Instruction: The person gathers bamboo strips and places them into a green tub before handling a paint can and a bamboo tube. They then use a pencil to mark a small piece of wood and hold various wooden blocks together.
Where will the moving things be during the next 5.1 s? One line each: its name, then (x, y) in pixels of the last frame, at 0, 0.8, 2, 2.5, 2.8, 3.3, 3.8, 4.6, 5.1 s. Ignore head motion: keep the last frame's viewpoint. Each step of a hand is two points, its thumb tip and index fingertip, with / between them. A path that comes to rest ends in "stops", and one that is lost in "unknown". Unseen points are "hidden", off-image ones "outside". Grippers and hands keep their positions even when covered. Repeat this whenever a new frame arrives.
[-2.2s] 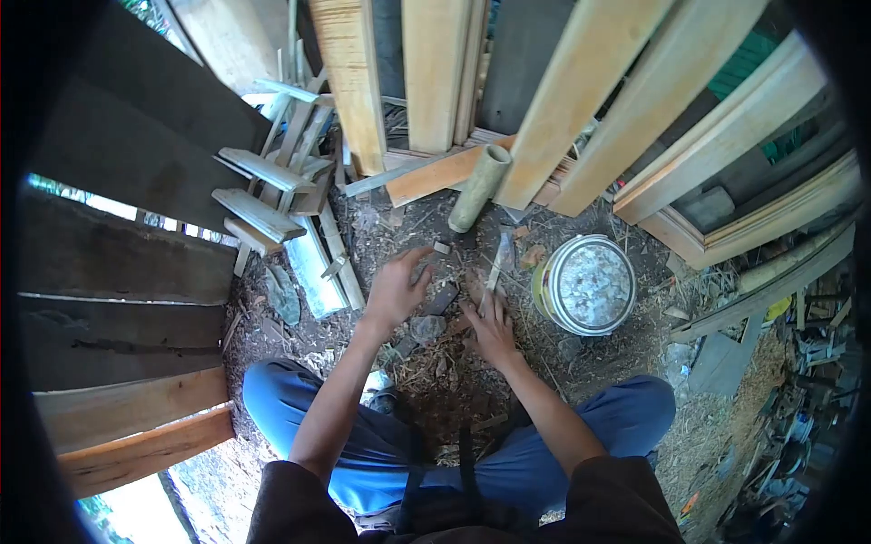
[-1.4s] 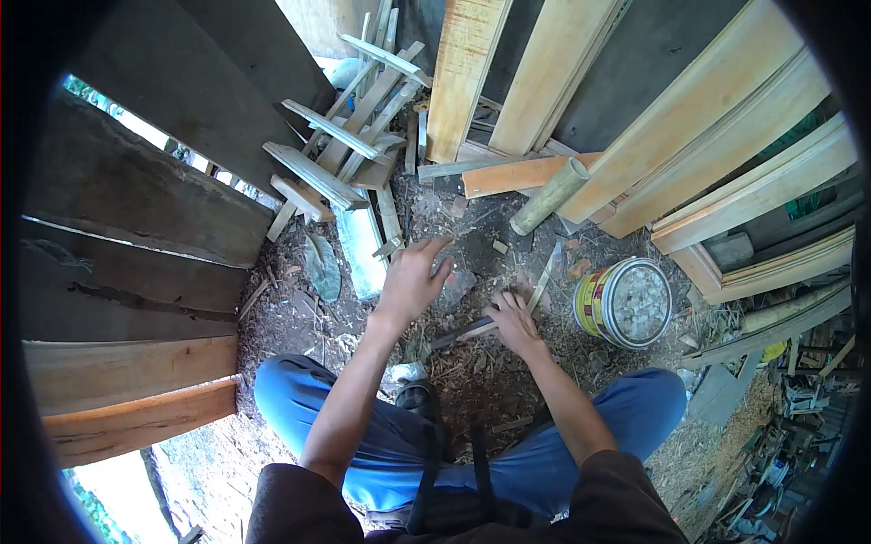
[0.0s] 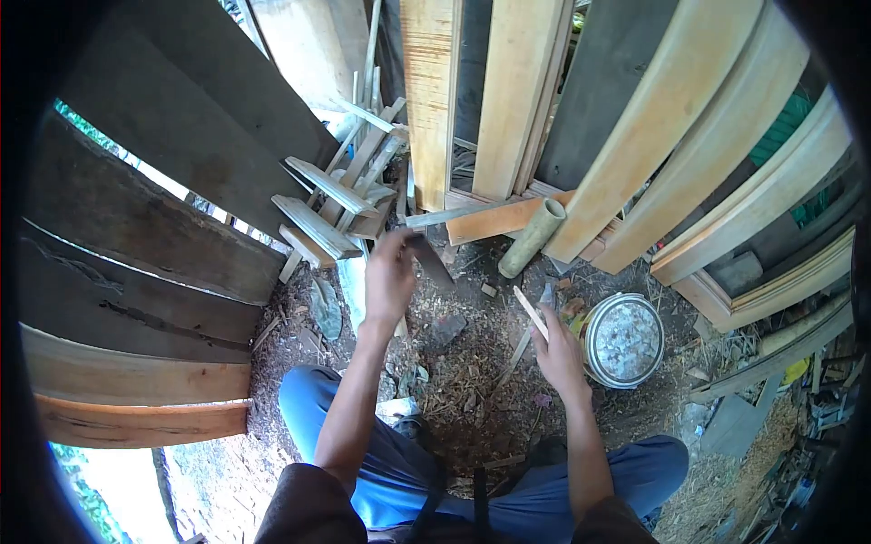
dark flat wood piece: (430, 260) (398, 223) (404, 227) stops
short orange-brown wood block: (532, 314) (412, 248) (446, 272) (457, 279) (468, 291) (510, 303) (456, 265) (478, 259) (522, 277)
pale narrow wooden stick: (521, 347) (521, 347) (495, 343) (493, 288) (522, 301) (534, 288) (488, 243) (513, 230) (561, 250)
bamboo tube: (532, 238) (532, 238) (532, 238) (532, 238) (532, 238) (532, 238) (532, 238) (542, 299) (541, 307)
left hand: (416, 251)/(411, 229) (397, 267)/(391, 246) (444, 295)/(437, 268) (464, 301)/(451, 276) (475, 317)/(465, 288) (518, 336)/(504, 298) (464, 282)/(448, 257) (481, 277)/(474, 243) (528, 301)/(516, 265)
right hand: (533, 328)/(542, 309) (416, 268)/(422, 251) (492, 343)/(497, 343) (495, 298)/(498, 291) (520, 312)/(523, 306) (522, 311)/(521, 304) (533, 301)/(534, 283) (542, 296)/(554, 285) (540, 325)/(574, 294)

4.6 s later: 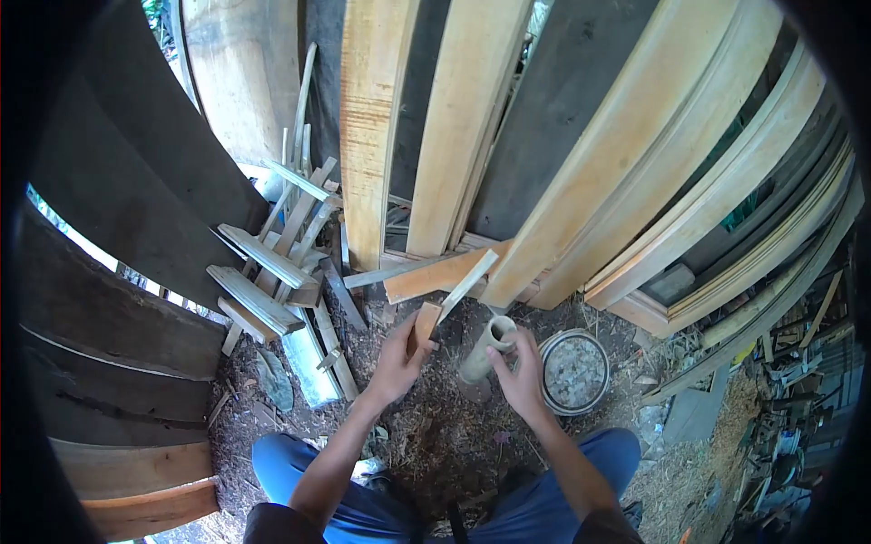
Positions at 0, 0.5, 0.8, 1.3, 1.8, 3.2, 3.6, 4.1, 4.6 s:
short orange-brown wood block: (425, 325) (468, 337) (477, 353) (454, 365) (363, 331) (267, 321) (282, 311) (321, 335) (485, 369)
pale narrow wooden stick: (456, 295) (500, 307) (510, 322) (471, 326) (369, 305) (269, 283) (288, 272) (321, 290) (501, 337)
bamboo tube: (487, 350) (487, 358) (486, 365) (471, 368) (393, 338) (314, 317) (334, 306) (355, 318) (488, 379)
orange plank with grey slat: (433, 276) (433, 276) (433, 276) (433, 276) (433, 276) (366, 273) (365, 266) (390, 276) (390, 276)
left hand: (429, 342)/(418, 309) (478, 359)/(461, 326) (482, 374)/(468, 334) (456, 397)/(474, 381) (375, 356)/(380, 341) (285, 345)/(283, 327) (302, 336)/(303, 317) (346, 356)/(353, 337) (488, 395)/(504, 383)
right hand: (490, 352)/(500, 340) (493, 379)/(520, 346) (500, 387)/(526, 359) (476, 394)/(501, 368) (445, 360)/(449, 332) (354, 236)/(375, 221) (394, 330)/(405, 287) (469, 397)/(471, 362) (499, 402)/(518, 357)

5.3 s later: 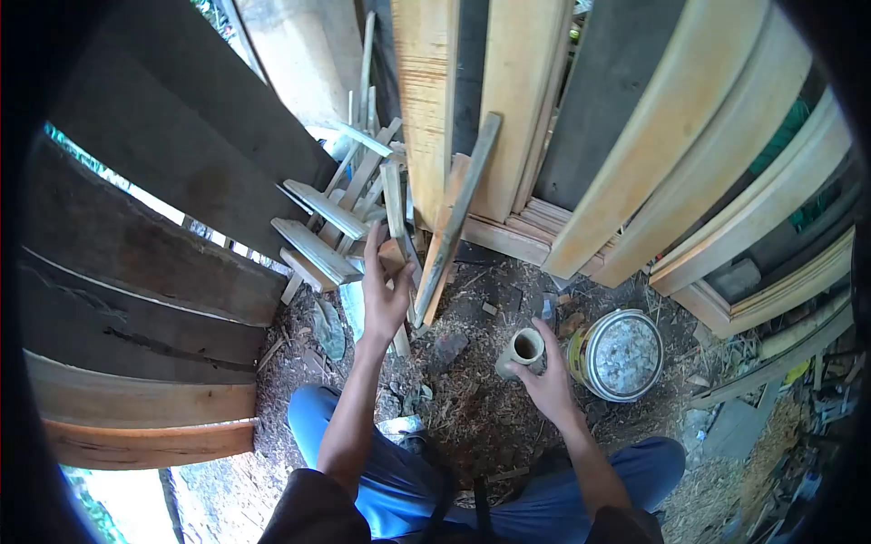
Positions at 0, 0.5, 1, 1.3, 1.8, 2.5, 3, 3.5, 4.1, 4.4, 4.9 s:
short orange-brown wood block: (391, 258) (372, 272) hidden hidden hidden hidden hidden hidden hidden hidden hidden
pale narrow wooden stick: (400, 231) (397, 210) (397, 210) (397, 210) hidden hidden hidden hidden hidden hidden hidden
bamboo tube: (521, 352) (491, 344) (408, 255) (403, 268) (403, 268) (403, 268) (403, 268) (403, 268) hidden hidden hidden
left hand: (411, 267)/(374, 224) (385, 267)/(370, 241) (370, 261)/(367, 243) (480, 289)/(483, 269) (556, 351)/(564, 325) (617, 390)/(643, 367) (623, 411)/(642, 384) (632, 438)/(649, 426) (617, 526)/(629, 519) (618, 543)/(627, 534) (621, 530)/(629, 523)
right hand: (508, 364)/(537, 320) (471, 344)/(496, 306) (390, 283)/(406, 236) (557, 393)/(578, 358) (632, 393)/(664, 371) (645, 400)/(673, 377) (645, 407)/(665, 386) (624, 465)/(643, 447) (589, 533)/(608, 526) (603, 525)/(618, 520) (600, 531)/(613, 524)

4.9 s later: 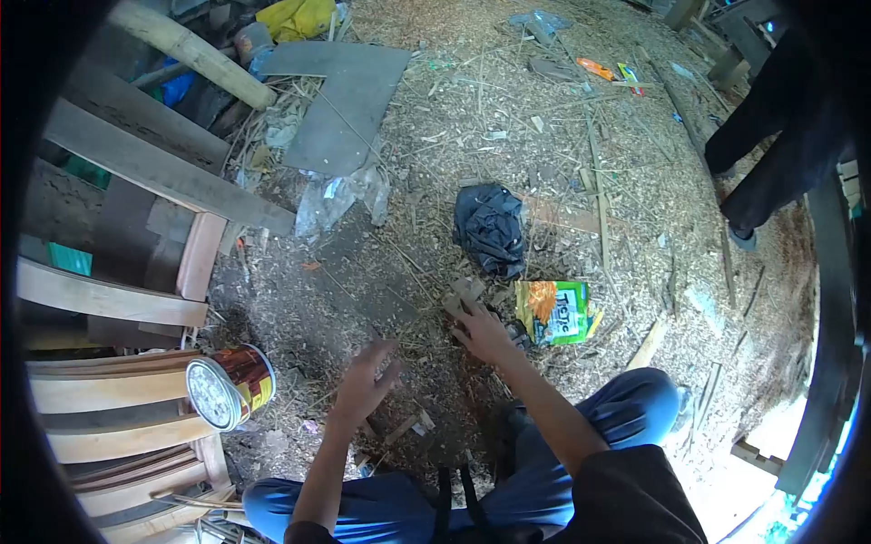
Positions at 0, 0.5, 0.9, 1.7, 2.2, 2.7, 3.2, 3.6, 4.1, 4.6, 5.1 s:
long pale bamboo strip: (600, 201) (600, 201) (589, 206) (466, 244) (547, 230) (586, 254) (639, 299) (676, 313) (654, 327) (634, 249) (635, 241)
long orange-brown wooden slat: (565, 215) (565, 215) (565, 215) (566, 237) (639, 311) (645, 333) (646, 296) (640, 317) (640, 351) (651, 266) (662, 242)
short flat slat with thin stick: (648, 347) (648, 347) (648, 347) (648, 347) (648, 347) (648, 347) (648, 347) (648, 347) (648, 347) (655, 353) (630, 344)
left hand: (397, 363)/(395, 342) (504, 331)/(498, 308) (563, 283)/(569, 248) (489, 265)/(493, 243) (582, 275)/(582, 269) (605, 287)/(624, 280) (633, 308)/(645, 290) (657, 318)/(691, 300) (647, 331)/(654, 317) (638, 266)/(638, 255) (637, 256)/(633, 248)
right hand: (455, 331)/(450, 308) (578, 272)/(592, 254) (569, 283)/(579, 275) (557, 229)/(564, 208) (650, 321)/(650, 305) (657, 351)/(664, 332) (659, 340)/(667, 326) (653, 347)/(669, 326) (660, 362)/(664, 346) (639, 364)/(659, 355) (627, 360)/(642, 345)

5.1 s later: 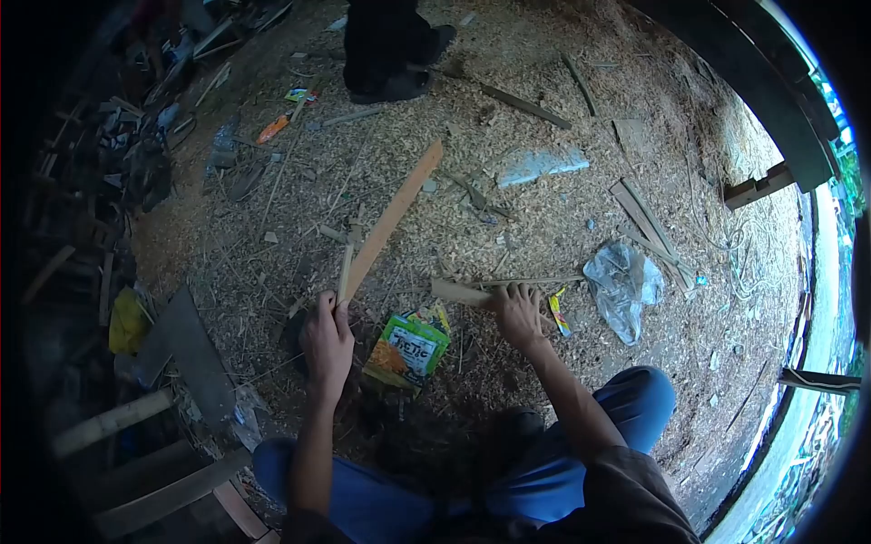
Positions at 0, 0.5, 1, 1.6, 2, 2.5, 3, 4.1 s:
long pale bamboo strip: (343, 282) (328, 302) (349, 301) (356, 288) (346, 286) (317, 353) hidden hidden
long orange-brown wooden slat: (388, 224) (373, 226) (391, 238) (414, 214) (401, 205) (548, 80) hidden hidden
short flat slat with thin stick: (490, 296) (480, 310) (479, 314) (501, 295) (499, 289) (649, 291) hidden hidden
left hand: (343, 304)/(336, 301) (326, 325)/(319, 318) (345, 327)/(338, 311) (350, 314)/(344, 299) (341, 310)/(335, 293) (310, 361)/(316, 339) unknown
right hand: (499, 314)/(499, 287) (475, 318)/(468, 297) (471, 327)/(454, 314) (505, 321)/(483, 294) (502, 313)/(480, 290) (681, 333)/(681, 258) unknown

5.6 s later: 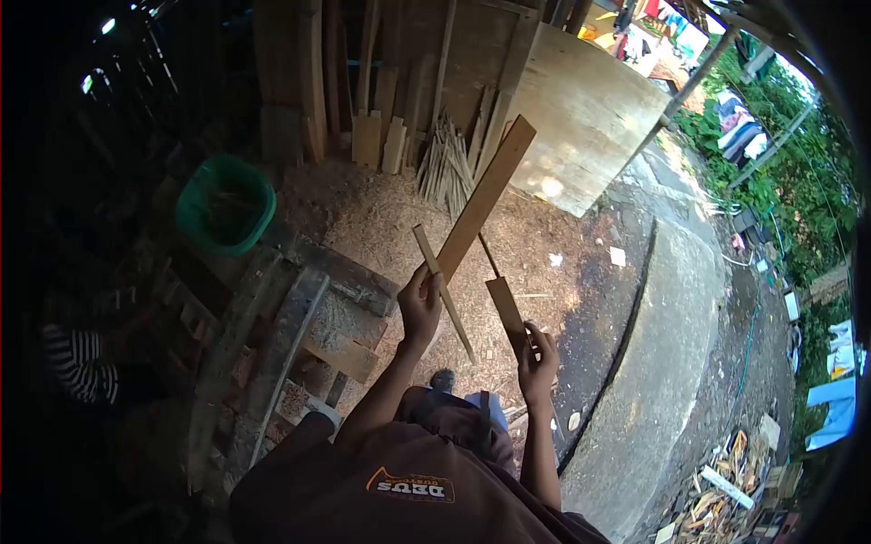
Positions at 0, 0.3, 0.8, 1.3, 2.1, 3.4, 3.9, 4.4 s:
long pale bamboo strip: (444, 292) (386, 223) (340, 151) (305, 156) (236, 183) (217, 198) stops
long orange-brown wooden slat: (482, 201) (369, 127) (313, 81) (270, 88) (199, 144) (196, 161) (198, 171) (198, 171)
short flat slat with thin stick: (510, 320) (450, 219) (390, 120) (330, 112) (238, 132) (198, 153) (204, 171) (211, 172)
left hand: (438, 274)/(435, 261) (370, 211)/(364, 205) (325, 150)/(316, 153) (285, 154)/(275, 158) (220, 185)/(218, 191) (220, 187)/(208, 197) (238, 187)/(228, 195) (242, 187)/(232, 198)
right hand: (526, 342)/(527, 325) (466, 226)/(462, 213) (405, 115)/(397, 113) (342, 104)/(334, 103) (246, 121)/(241, 124) (202, 144)/(199, 148) (202, 172)/(201, 174) (209, 173)/(209, 175)

